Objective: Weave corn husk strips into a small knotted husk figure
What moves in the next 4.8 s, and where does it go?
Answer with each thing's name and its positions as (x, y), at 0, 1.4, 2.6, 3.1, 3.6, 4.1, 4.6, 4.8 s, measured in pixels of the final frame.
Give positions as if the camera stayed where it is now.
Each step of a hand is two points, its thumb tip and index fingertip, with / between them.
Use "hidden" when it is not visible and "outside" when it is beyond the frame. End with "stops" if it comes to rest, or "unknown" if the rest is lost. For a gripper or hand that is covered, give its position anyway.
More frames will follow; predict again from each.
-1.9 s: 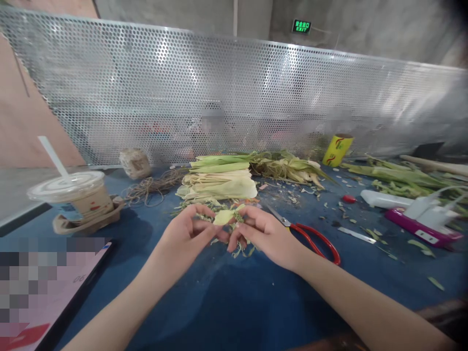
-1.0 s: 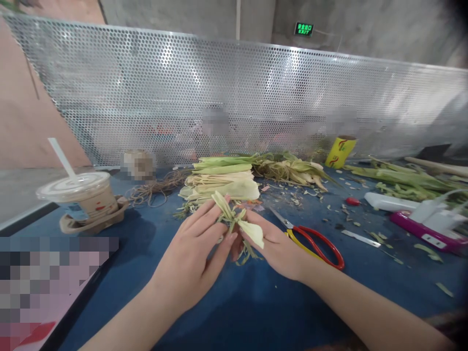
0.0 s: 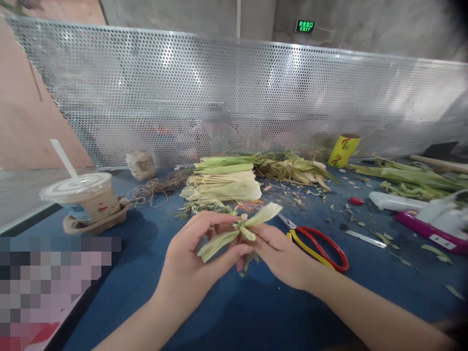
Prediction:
knotted corn husk figure: (241, 228) (242, 242) (244, 230) (246, 234) (244, 233) (244, 241) (242, 243) (240, 244)
left hand: (241, 244)/(239, 224) (233, 238)/(229, 243) (228, 238)/(232, 224) (227, 247)/(243, 238) (229, 238)/(243, 246) (242, 244)/(241, 243) (241, 251)/(236, 242) (241, 252)/(230, 232)
right hand: (238, 230)/(238, 260) (242, 244)/(247, 270) (242, 242)/(257, 249) (243, 243)/(258, 254) (241, 246)/(255, 250) (248, 246)/(244, 226) (243, 245)/(244, 250) (243, 251)/(249, 254)

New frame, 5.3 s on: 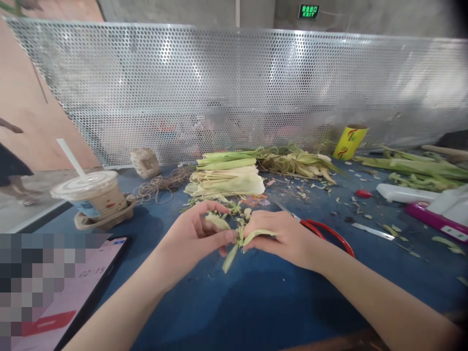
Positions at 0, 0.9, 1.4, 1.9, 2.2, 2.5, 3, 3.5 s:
knotted corn husk figure: (240, 238) (250, 234) (250, 233) (245, 235) (243, 233) (240, 236) (240, 245) (239, 255)
left hand: (239, 230)/(231, 215) (238, 226)/(213, 187) (242, 237)/(226, 196) (243, 236)/(234, 204) (241, 228)/(234, 203) (241, 227)/(246, 215) (194, 211)/(194, 204) (161, 201)/(157, 197)
right hand: (246, 244)/(244, 252) (249, 222)/(251, 245) (249, 221)/(247, 235) (250, 232)/(252, 248) (247, 228)/(253, 246) (246, 230)/(250, 244) (248, 238)/(257, 249) (243, 241)/(251, 253)

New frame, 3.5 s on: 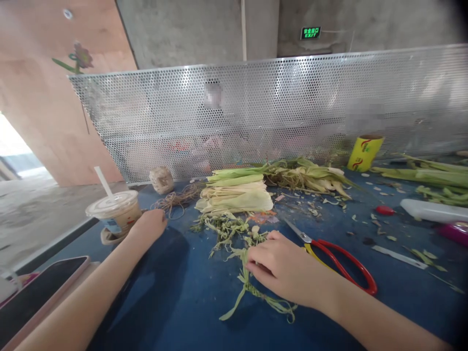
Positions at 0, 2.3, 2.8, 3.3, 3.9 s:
tangle of loose jute twine: (175, 201) (183, 189) (182, 191) (184, 205) (185, 187)
left hand: (175, 217)/(172, 213) (174, 172)/(171, 170) (178, 168)/(176, 143) (180, 155)/(162, 163) (170, 163)/(173, 148)
right hand: (250, 263)/(259, 275) (252, 252)/(263, 266) (252, 252)/(261, 265) stops

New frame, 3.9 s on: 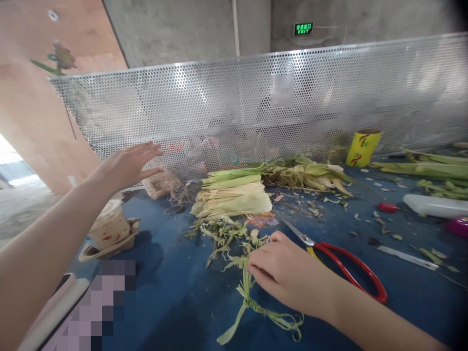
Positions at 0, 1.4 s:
tangle of loose jute twine: (178, 193) (162, 212)
left hand: (160, 168)/(164, 151) (149, 190)/(141, 166)
right hand: (252, 265)/(262, 281) (165, 164)/(165, 168)

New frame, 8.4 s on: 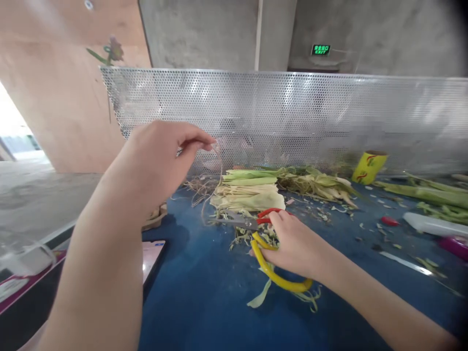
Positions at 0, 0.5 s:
red and yellow scissors: (265, 241) (288, 232)
left hand: (201, 143)/(211, 146) (212, 170)/(215, 174)
right hand: (257, 246)/(267, 231) (278, 240)/(287, 221)

